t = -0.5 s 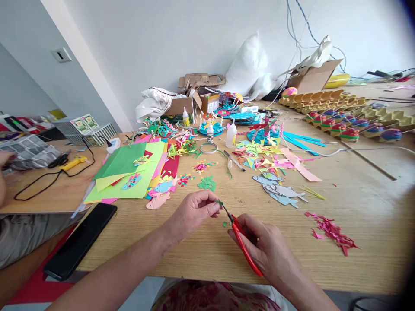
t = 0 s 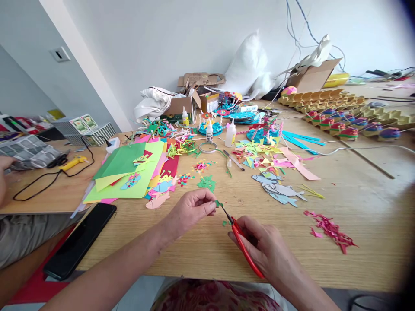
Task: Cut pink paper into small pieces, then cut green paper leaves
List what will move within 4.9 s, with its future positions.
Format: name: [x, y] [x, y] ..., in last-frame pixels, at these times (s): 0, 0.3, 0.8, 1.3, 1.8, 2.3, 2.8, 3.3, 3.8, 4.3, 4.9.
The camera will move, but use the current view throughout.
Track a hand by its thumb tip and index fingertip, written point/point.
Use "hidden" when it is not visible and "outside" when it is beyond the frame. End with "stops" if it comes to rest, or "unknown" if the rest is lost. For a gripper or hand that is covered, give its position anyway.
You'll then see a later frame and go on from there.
red-handled scissors: [241, 239] [241, 242] [243, 246] [242, 246] [243, 243] [261, 230] stops
small green paper leaf: [217, 204] [217, 206] [219, 212] [218, 212] [216, 212] hidden hidden hidden hidden hidden hidden
left hand: [219, 205]/[216, 208] [218, 208]/[216, 211] [221, 213]/[218, 218] [218, 212]/[215, 214] [215, 210]/[213, 214] [177, 178]/[178, 181] [183, 178]/[185, 181] [198, 186]/[201, 187] [208, 184]/[211, 186] [212, 185]/[215, 188] [212, 182]/[215, 187]
right hand: [231, 229]/[240, 244] [231, 232]/[240, 247] [232, 234]/[238, 247] [231, 235]/[239, 249] [234, 233]/[241, 249] [248, 226]/[255, 237] [248, 222]/[261, 238] [248, 227]/[257, 237] stops

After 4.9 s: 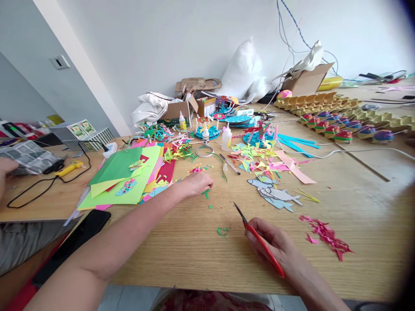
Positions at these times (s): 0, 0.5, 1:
red-handled scissors: [255, 236] [259, 220] [245, 200]
small green paper rectangle: hidden [218, 189] [225, 202]
left hand: [208, 187]/[211, 192] [217, 187]/[216, 189] [221, 199]/[221, 203]
right hand: [244, 231]/[251, 243] [241, 224]/[249, 224] [227, 205]/[238, 199]

